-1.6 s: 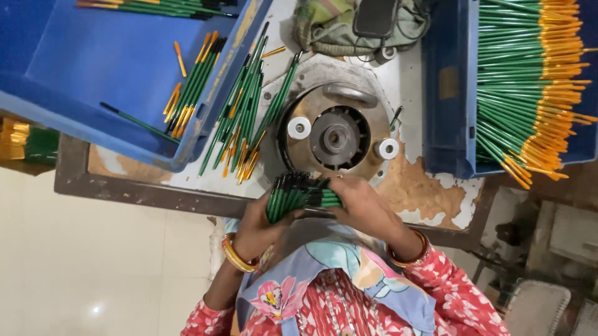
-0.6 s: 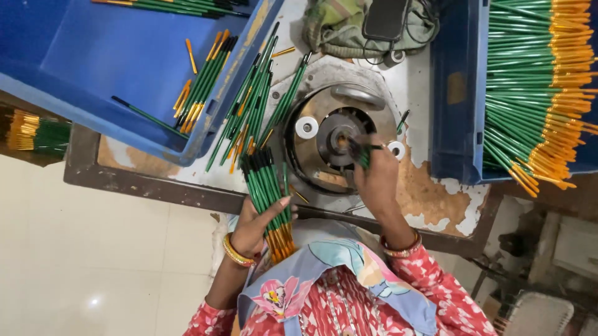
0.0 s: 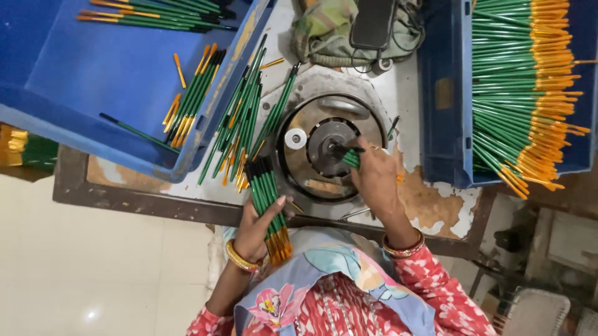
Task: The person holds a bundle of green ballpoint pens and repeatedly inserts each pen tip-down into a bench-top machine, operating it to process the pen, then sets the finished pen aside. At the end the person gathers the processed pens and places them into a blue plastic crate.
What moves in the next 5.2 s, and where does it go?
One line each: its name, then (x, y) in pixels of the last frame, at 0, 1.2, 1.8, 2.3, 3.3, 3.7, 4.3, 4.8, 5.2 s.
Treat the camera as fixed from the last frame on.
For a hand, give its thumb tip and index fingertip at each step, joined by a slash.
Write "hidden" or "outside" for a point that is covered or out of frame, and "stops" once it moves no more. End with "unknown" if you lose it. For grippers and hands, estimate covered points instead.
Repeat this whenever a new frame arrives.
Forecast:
bundle of green and orange pens: (267, 209) (274, 203) (273, 207) (271, 201) (278, 203) (279, 206) (273, 203) stops
small bundle of green and orange pens: (356, 159) (362, 158) (353, 155) (412, 178) (327, 200) (358, 158) (353, 153) (412, 169) (358, 160)
left hand: (284, 197)/(280, 187) (287, 199)/(284, 183) (286, 205)/(286, 197) (289, 202)/(286, 192) (294, 219)/(292, 203) (291, 204)/(291, 191) (288, 200)/(290, 193) (291, 198)/(288, 182) (288, 199)/(284, 191)
right hand: (358, 164)/(360, 139) (369, 166)/(371, 142) (350, 161)/(355, 140) (364, 178)/(373, 164) (330, 197)/(330, 180) (356, 166)/(359, 141) (347, 158)/(353, 140) (372, 166)/(381, 155) (356, 169)/(359, 142)

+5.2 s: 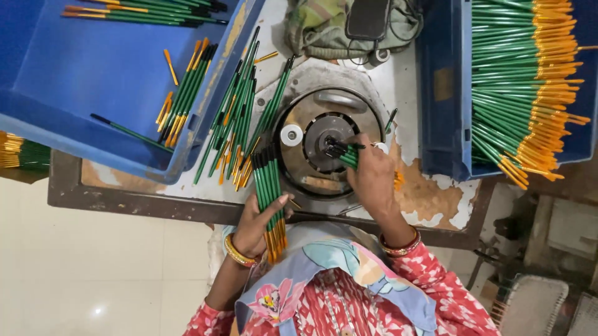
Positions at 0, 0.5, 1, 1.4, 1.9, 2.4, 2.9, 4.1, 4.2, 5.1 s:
bundle of green and orange pens: (269, 201) (280, 204) (290, 206) (264, 204) (248, 193) (110, 22) outside (132, 34) (149, 45) (96, 34)
small bundle of green and orange pens: (353, 157) (385, 169) (363, 183) (369, 202) (503, 135) hidden hidden hidden hidden hidden
pile of green and orange pens: (148, 12) (148, 12) (148, 12) (148, 12) (148, 12) (148, 12) outside (132, 34) (149, 45) (96, 34)
small pile of green and orange pens: (185, 92) (185, 92) (185, 92) (185, 92) (185, 92) (185, 92) (185, 92) (185, 92) (185, 92) (78, 35)
left hand: (284, 199)/(280, 190) (295, 208)/(293, 197) (311, 226)/(304, 206) (275, 195)/(272, 182) (263, 178)/(260, 178) (155, 17)/outside outside (167, 40)/(157, 31) (195, 54)/(179, 41) (128, 22)/outside
right hand: (351, 166)/(353, 139) (356, 161)/(367, 157) (349, 166)/(341, 161) (353, 213)/(349, 189) (465, 145)/(496, 92) (467, 133)/(475, 102) (495, 118)/(498, 125) (484, 115)/(472, 127) (484, 115)/(473, 125) (487, 119)/(477, 131)

